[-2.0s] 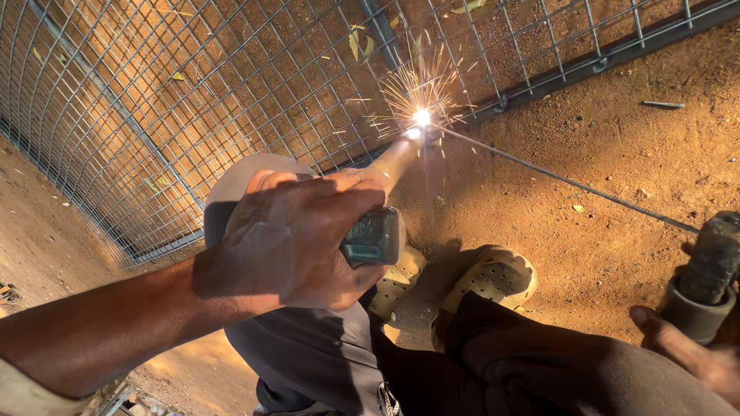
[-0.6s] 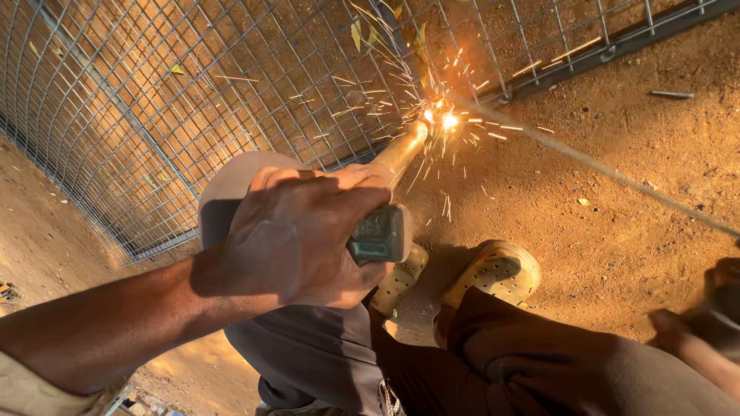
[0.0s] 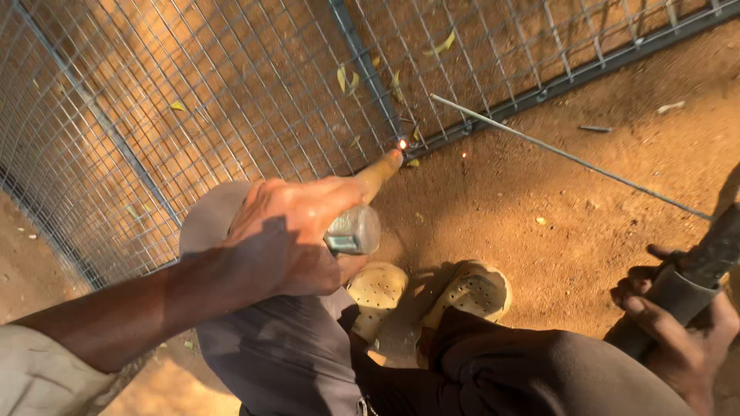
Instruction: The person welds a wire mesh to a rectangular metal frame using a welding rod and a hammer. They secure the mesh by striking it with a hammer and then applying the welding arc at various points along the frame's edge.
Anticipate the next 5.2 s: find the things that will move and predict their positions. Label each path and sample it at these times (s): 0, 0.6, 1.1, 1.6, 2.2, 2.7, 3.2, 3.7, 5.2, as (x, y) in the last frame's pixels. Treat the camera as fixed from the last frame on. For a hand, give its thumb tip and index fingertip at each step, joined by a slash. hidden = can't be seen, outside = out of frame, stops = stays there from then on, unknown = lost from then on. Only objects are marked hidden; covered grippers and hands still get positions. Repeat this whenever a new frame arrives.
wooden-handled hammer: (356, 221) (342, 196) (292, 241) (300, 228) (302, 225) (301, 226) (301, 228) (307, 224) (300, 213)
electrode holder with welding rod: (684, 289) (651, 325) (573, 336) (544, 318) (539, 309) (536, 305) (541, 306) (532, 308) (579, 315)
left hand: (377, 263)/(396, 157) (360, 225)/(353, 198) (304, 265)/(295, 237) (301, 250)/(301, 220) (307, 248)/(301, 221) (301, 249)/(300, 224) (300, 252)/(295, 225) (306, 252)/(305, 201) (298, 240)/(295, 201)
right hand: (635, 299)/(659, 264) (603, 325)/(657, 300) (535, 338)/(592, 307) (516, 326)/(563, 287) (509, 316)/(554, 281) (506, 313)/(551, 278) (509, 315)/(556, 280) (504, 313)/(547, 281) (528, 327)/(574, 290)

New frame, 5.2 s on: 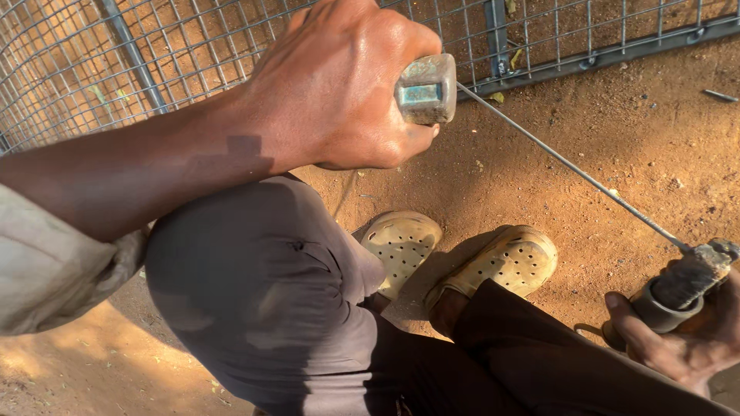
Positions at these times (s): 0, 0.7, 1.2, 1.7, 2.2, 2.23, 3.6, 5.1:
wooden-handled hammer: (428, 88) (352, 96) (307, 133) (260, 122) (260, 111) (261, 113) (262, 111) (213, 158)
electrode holder with welding rod: (679, 289) (618, 275) (695, 227) (594, 214) (605, 218) (603, 217) (626, 174) (616, 165)
left hand: (411, 128)/(422, 70) (339, 139)/(342, 102) (298, 174)/(297, 145) (287, 142)/(277, 104) (288, 140)/(276, 99) (287, 142)/(274, 100) (287, 137)/(273, 107) (235, 179)/(213, 163)
right hand: (605, 296)/(676, 262) (577, 284)/(647, 247) (596, 263)/(653, 195) (560, 238)/(606, 145) (564, 236)/(606, 162) (564, 236)/(605, 162) (579, 219)/(598, 148) (579, 180)/(583, 172)

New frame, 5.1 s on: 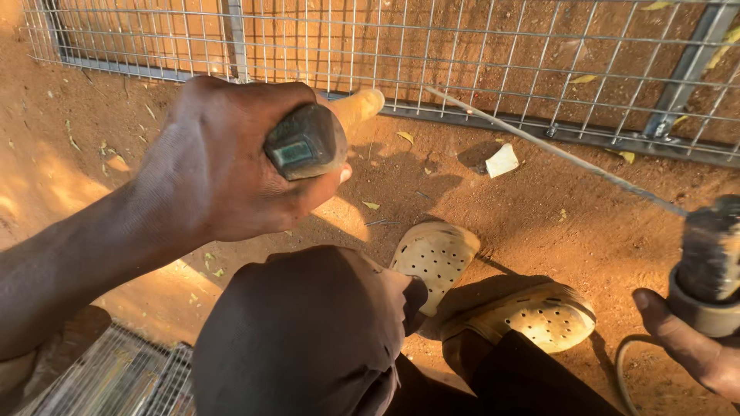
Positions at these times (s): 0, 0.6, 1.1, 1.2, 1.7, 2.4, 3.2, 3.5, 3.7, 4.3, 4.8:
wooden-handled hammer: (316, 135) (320, 96) (323, 82) (321, 77) (320, 82) (316, 81) (305, 64) (317, 86) (338, 137) (169, 113) (200, 141)
electrode holder with welding rod: (709, 275) (635, 251) (620, 245) (615, 246) (612, 249) (642, 220) (690, 369) (661, 371) (632, 373) (527, 381) (497, 319)
left hand: (333, 170)/(312, 140) (346, 121)/(329, 89) (348, 112)/(323, 82) (349, 112)/(328, 78) (342, 116)/(316, 89) (341, 113)/(322, 73) (326, 104)/(304, 89) (330, 130)/(334, 71) (323, 172)/(334, 136) (152, 136)/(155, 117) (191, 168)/(202, 131)
right hand: (660, 273)/(663, 263) (593, 277)/(590, 266) (586, 268)/(608, 229) (581, 274)/(645, 191) (589, 279)/(645, 192) (611, 261)/(640, 193) (648, 360)/(669, 325) (594, 374)/(629, 346) (520, 403)/(563, 379) (476, 358)/(514, 339) (435, 318)/(489, 295)

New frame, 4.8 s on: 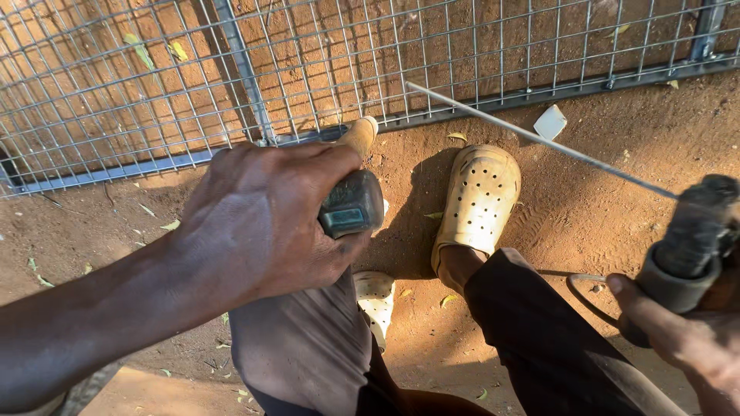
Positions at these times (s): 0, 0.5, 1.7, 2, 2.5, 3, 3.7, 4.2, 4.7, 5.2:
wooden-handled hammer: (353, 194) (386, 197) (385, 210) (388, 214) (388, 213) (385, 211) (375, 197) (262, 217) (273, 209) (295, 218)
electrode holder with welding rod: (684, 254) (619, 229) (612, 200) (623, 198) (643, 199) (671, 273) (669, 208) (644, 203) (578, 203) (522, 196)
left hand: (354, 225)/(349, 184) (386, 236)/(366, 190) (373, 259)/(371, 187) (374, 257)/(369, 190) (378, 259)/(374, 184) (377, 251)/(377, 177) (377, 221)/(358, 193) (284, 235)/(268, 185) (287, 239)/(280, 156) (300, 243)/(279, 198)
right hand: (611, 281)/(656, 237) (575, 252)/(611, 199) (592, 260)/(573, 231) (588, 245)/(616, 174) (608, 248)/(619, 222) (650, 241)/(666, 244) (623, 223)/(665, 174) (596, 228)/(622, 186) (543, 243)/(589, 190) (509, 221)/(539, 151)

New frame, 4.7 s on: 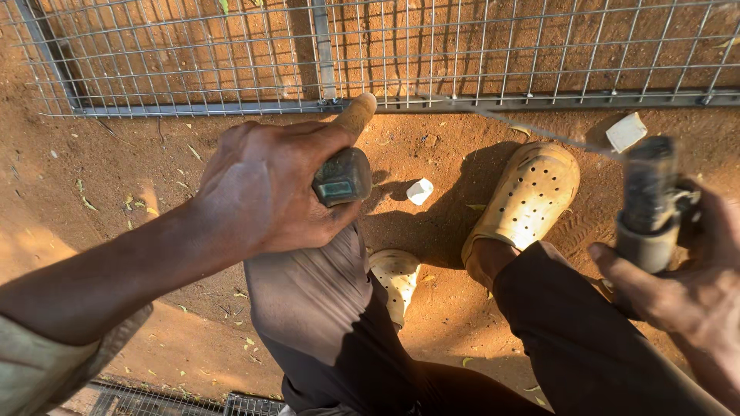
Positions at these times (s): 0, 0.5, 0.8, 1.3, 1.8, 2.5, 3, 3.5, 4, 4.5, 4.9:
wooden-handled hammer: (345, 169) (358, 183) (362, 192) (364, 190) (364, 197) (366, 191) (366, 190) (352, 158) (355, 97) (235, 134) (246, 122)
electrode holder with welding rod: (647, 220) (591, 202) (584, 195) (578, 190) (578, 190) (577, 189) (600, 157) (694, 195) (664, 148) (529, 192) (493, 206)
left hand: (352, 201)/(362, 117) (360, 208)/(345, 160) (357, 223)/(353, 164) (357, 228)/(356, 165) (355, 232)/(354, 173) (354, 235)/(362, 158) (361, 224)/(345, 167) (354, 174)/(347, 108) (357, 131)/(344, 103) (243, 151)/(238, 141) (247, 137)/(238, 122)
right hand: (598, 253)/(662, 208) (571, 225)/(621, 158) (566, 217)/(611, 150) (559, 215)/(603, 149) (558, 221)/(604, 149) (561, 220)/(605, 149) (570, 207)/(573, 156) (631, 206)/(651, 190) (618, 169)/(662, 135) (505, 215)/(552, 164) (475, 225)/(505, 174)

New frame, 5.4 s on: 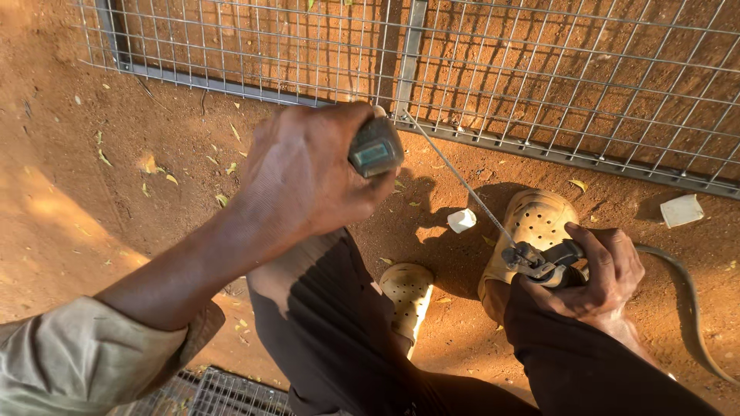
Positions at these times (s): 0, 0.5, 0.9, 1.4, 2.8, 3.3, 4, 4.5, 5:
wooden-handled hammer: (376, 144) (378, 150) (377, 160) (378, 164) (376, 162) (374, 162) (362, 159) (320, 115) (217, 138)
electrode holder with welding rod: (541, 265) (536, 250) (530, 246) (530, 248) (528, 249) (541, 250) (641, 254) (516, 240) (498, 226)
left hand: (383, 155)/(367, 136) (381, 171)/(380, 99) (386, 179)/(376, 103) (386, 191)/(376, 122) (388, 185)/(376, 101) (381, 179)/(373, 106) (363, 173)/(355, 154) (326, 148)/(315, 126) (244, 155)/(211, 131)
right hand: (520, 267)/(569, 223) (518, 259)/(564, 209) (517, 250)/(564, 209) (513, 252)/(560, 211) (511, 252)/(554, 213) (532, 251)/(577, 210) (599, 260)/(656, 231) (496, 242)/(540, 208) (480, 237)/(517, 193)

